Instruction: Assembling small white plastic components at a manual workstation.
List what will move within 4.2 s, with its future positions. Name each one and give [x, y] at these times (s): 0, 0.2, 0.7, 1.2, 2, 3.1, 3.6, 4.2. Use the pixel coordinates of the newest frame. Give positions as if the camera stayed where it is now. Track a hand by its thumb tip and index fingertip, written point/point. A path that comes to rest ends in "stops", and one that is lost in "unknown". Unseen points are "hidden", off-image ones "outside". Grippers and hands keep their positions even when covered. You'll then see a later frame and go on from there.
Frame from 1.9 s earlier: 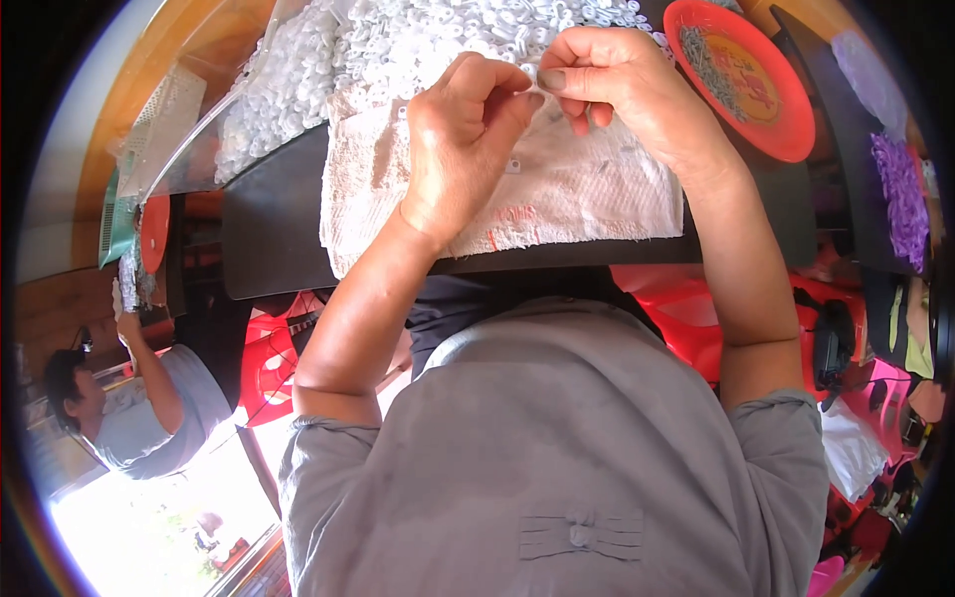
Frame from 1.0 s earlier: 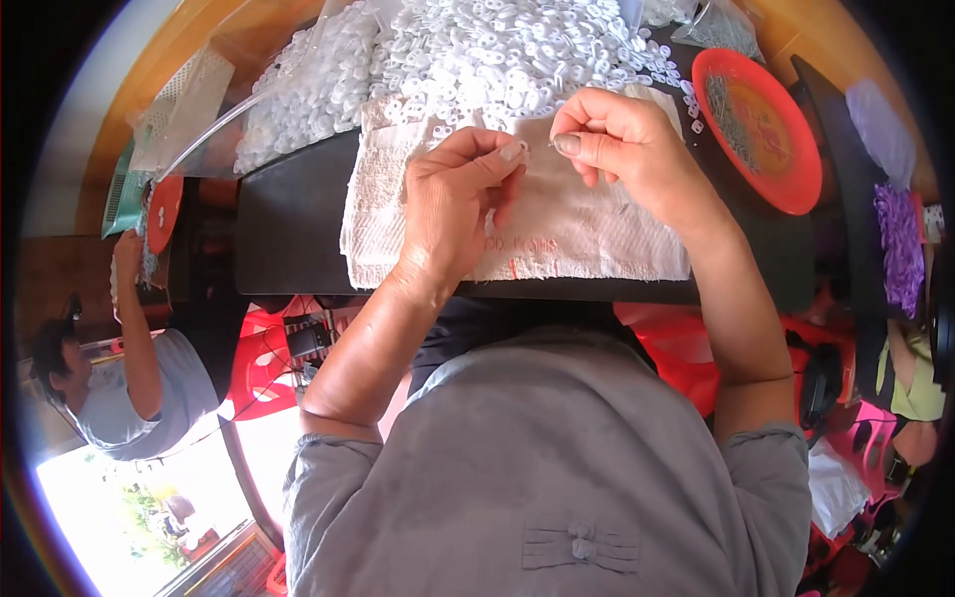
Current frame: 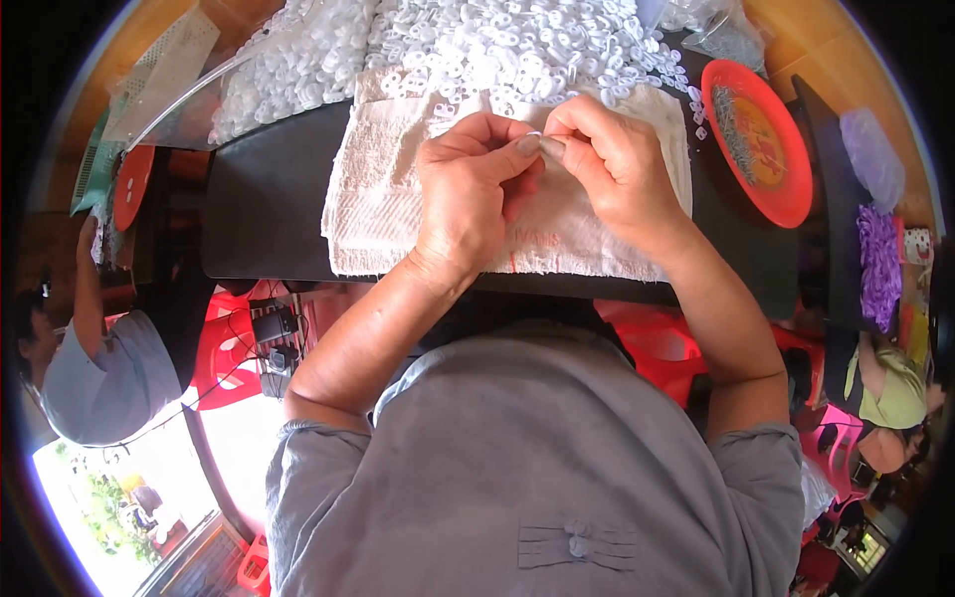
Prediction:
small white plastic insert: [534, 137] [543, 133] [541, 144] [486, 122] [437, 118] [571, 58] [558, 67] [576, 75]
left hand: [529, 135]/[532, 137] [532, 134]/[537, 138] [540, 145]/[537, 147] [489, 130]/[493, 136] [432, 128]/[438, 132] [563, 61]/[562, 71] [550, 69]/[549, 78] [564, 78]/[566, 86]
right hand: [563, 137]/[565, 137] [568, 132]/[574, 133] [569, 138]/[574, 140] [564, 126]/[564, 120] [547, 123]/[533, 121] [621, 62]/[604, 66] [610, 75]/[596, 66] [602, 76]/[598, 78]

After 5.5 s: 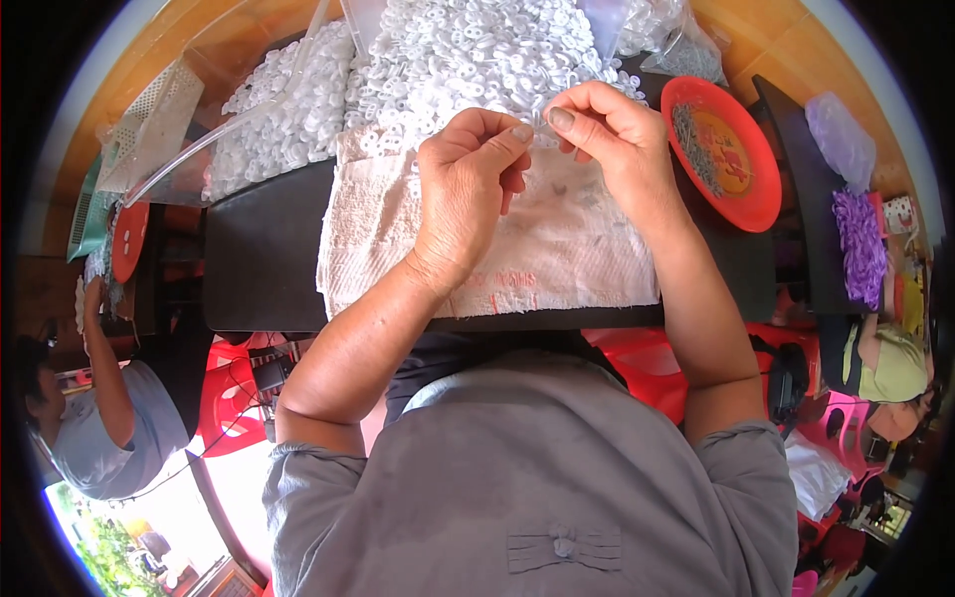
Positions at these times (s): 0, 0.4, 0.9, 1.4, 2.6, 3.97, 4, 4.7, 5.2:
small white plastic insert: [528, 127] [522, 129] [525, 132] [530, 128] [533, 125] [528, 128] [530, 125] [469, 87] [472, 89]
white plastic housing with holes: [549, 118] [530, 133] [534, 130] [543, 116] [544, 121] [536, 125] [538, 122] [472, 86] [475, 88]
left hand: [523, 128]/[526, 140] [517, 125]/[520, 138] [522, 130]/[527, 141] [527, 131]/[529, 142] [530, 127]/[532, 132] [525, 130]/[526, 138] [526, 129]/[528, 138] [470, 90]/[479, 101] [483, 87]/[491, 108]
right hand: [554, 115]/[552, 118] [540, 135]/[540, 136] [543, 131]/[542, 133] [553, 116]/[549, 118] [558, 130]/[541, 107] [540, 126]/[536, 139] [543, 123]/[538, 136] [522, 188]/[520, 181] [527, 194]/[495, 174]

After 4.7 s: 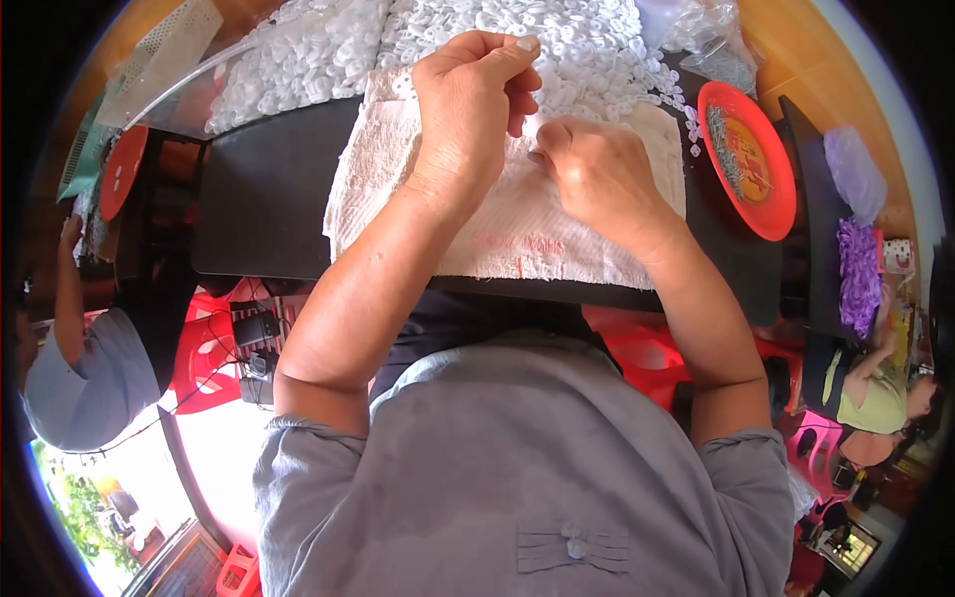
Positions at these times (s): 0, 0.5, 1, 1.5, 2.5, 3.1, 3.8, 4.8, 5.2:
small white plastic insert: [528, 42] [530, 45] [531, 48] [606, 110] outside hidden hidden hidden hidden
white plastic housing with holes: [531, 42] [533, 45] [534, 48] [609, 111] outside hidden hidden hidden hidden
tiny metal spring: hidden hidden hidden hidden hidden [602, 139] [596, 119] stops
left hand: [530, 45]/[535, 58] [546, 44]/[550, 65] [531, 57]/[537, 61] [601, 129]/[602, 96] unknown
right hand: [555, 155]/[555, 148] [561, 163]/[530, 137] [552, 152]/[552, 145] [618, 99]/[620, 127] [607, 144]/[614, 139] [619, 145]/[630, 139] [616, 126]/[619, 133] [615, 166]/[615, 160] [608, 126]/[600, 109]

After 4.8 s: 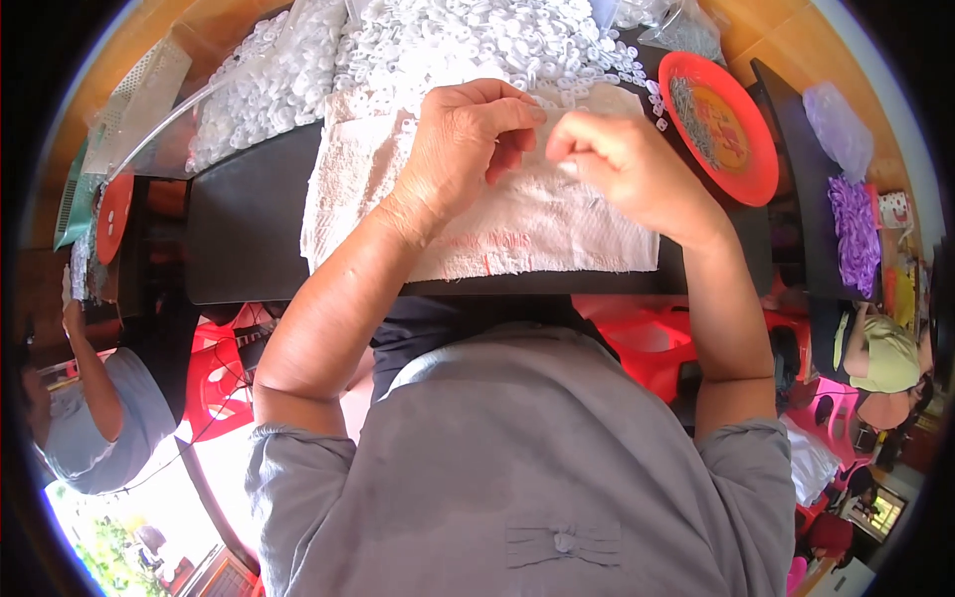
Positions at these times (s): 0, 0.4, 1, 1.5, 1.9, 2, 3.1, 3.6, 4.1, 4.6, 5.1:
tiny metal spring: [544, 110] [543, 110] [547, 99] [535, 109] [531, 114] [530, 113] [532, 104] [528, 111] stops
small white plastic insert: hidden hidden [435, 172] [446, 150] [453, 134] [483, 119] [516, 109] [517, 114] stops
left hand: [534, 110]/[537, 119] [528, 103]/[536, 117] [383, 102]/[389, 102] [437, 148]/[437, 139] [455, 143]/[452, 139] [474, 123]/[476, 131] [506, 107]/[511, 118] [512, 115]/[513, 122] stops
right hand: [573, 153]/[572, 147] [557, 114]/[547, 98] [569, 100]/[556, 92] [552, 117]/[550, 107] [547, 118]/[550, 111] [547, 117]/[549, 111] [546, 103]/[546, 102] [540, 109]/[544, 109] stops

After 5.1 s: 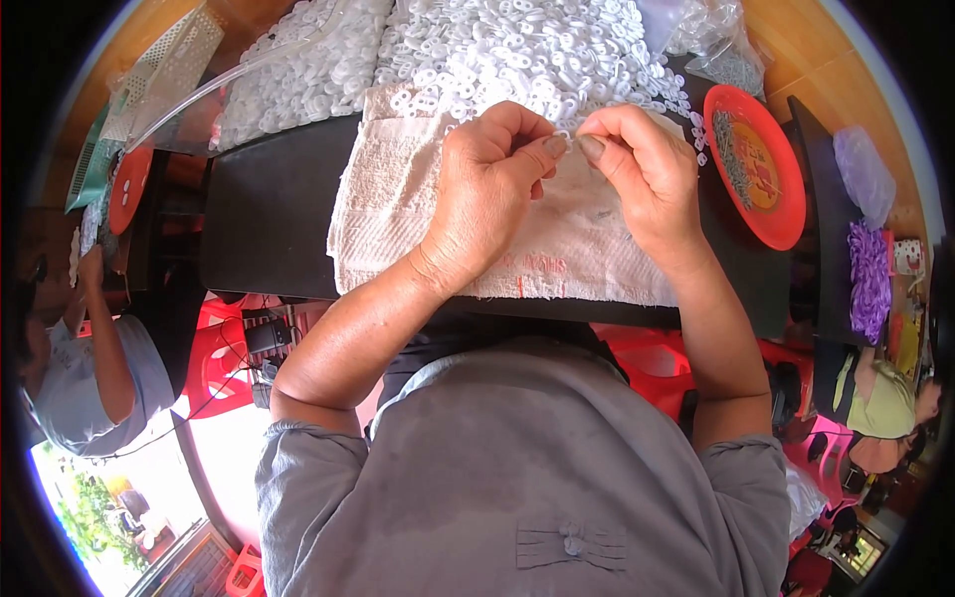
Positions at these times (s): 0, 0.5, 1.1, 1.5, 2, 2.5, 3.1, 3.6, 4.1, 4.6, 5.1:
small white plastic insert: [564, 139] [563, 147] [418, 89] [421, 144] [424, 144] [424, 145] [428, 147] [428, 147] [458, 152] [517, 135] [527, 128]
white plastic housing with holes: hidden hidden [464, 191] hidden hidden hidden [460, 213] [470, 199] [493, 166] [541, 139] [558, 127]
left hand: [560, 139]/[556, 144] [563, 152]/[558, 155] [418, 100]/[426, 110] [414, 147]/[419, 151] [419, 146]/[423, 151] [422, 150]/[424, 153] [424, 153]/[427, 155] [424, 153]/[428, 159] [450, 157]/[457, 160] [510, 139]/[509, 144] [519, 135]/[520, 138]
right hand: [590, 137]/[591, 135] [599, 151]/[588, 144] [572, 146]/[566, 133] [488, 177]/[488, 170] [511, 181]/[500, 182] [511, 191]/[525, 187] [493, 204]/[489, 199] [495, 194]/[488, 191] [518, 153]/[508, 155] [558, 130]/[544, 127] [570, 123]/[559, 120]

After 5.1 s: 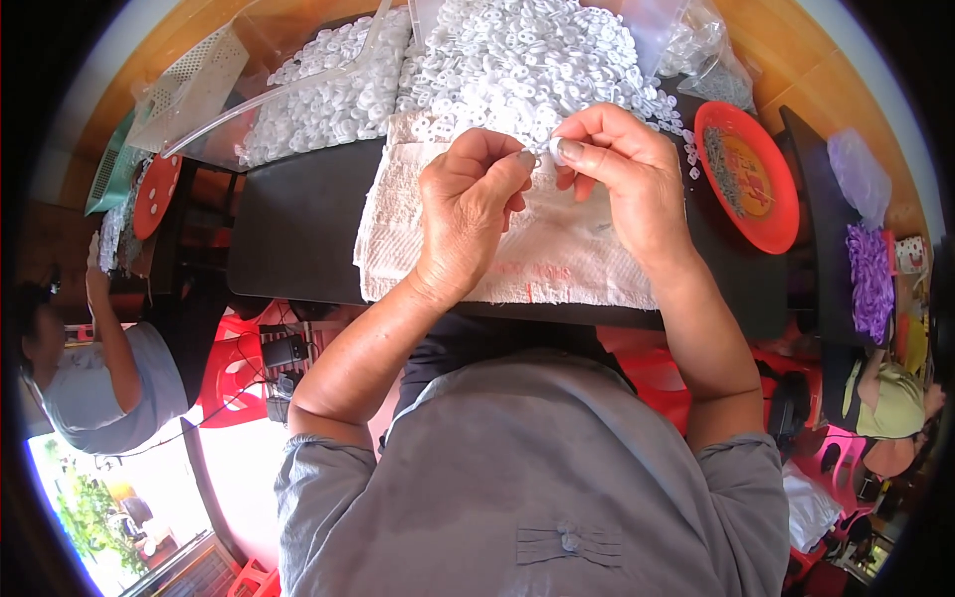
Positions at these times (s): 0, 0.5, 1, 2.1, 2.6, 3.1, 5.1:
small white plastic insert: [531, 151] [533, 152] [533, 153] [530, 157] [461, 132] [478, 127] hidden
white plastic housing with holes: [557, 148] [556, 145] [544, 149] [537, 157] [464, 134] [480, 127] hidden
left hand: [525, 157]/[526, 160] [526, 158]/[525, 159] [528, 159]/[529, 164] [518, 158]/[523, 171] [452, 136]/[465, 143] [473, 135]/[483, 144] [598, 226]/[595, 215]
right hand: [568, 145]/[559, 143] [568, 144]/[559, 144] [557, 146]/[546, 152] [542, 153]/[541, 170] [531, 219]/[523, 208] [530, 209]/[528, 204] [667, 100]/[665, 127]

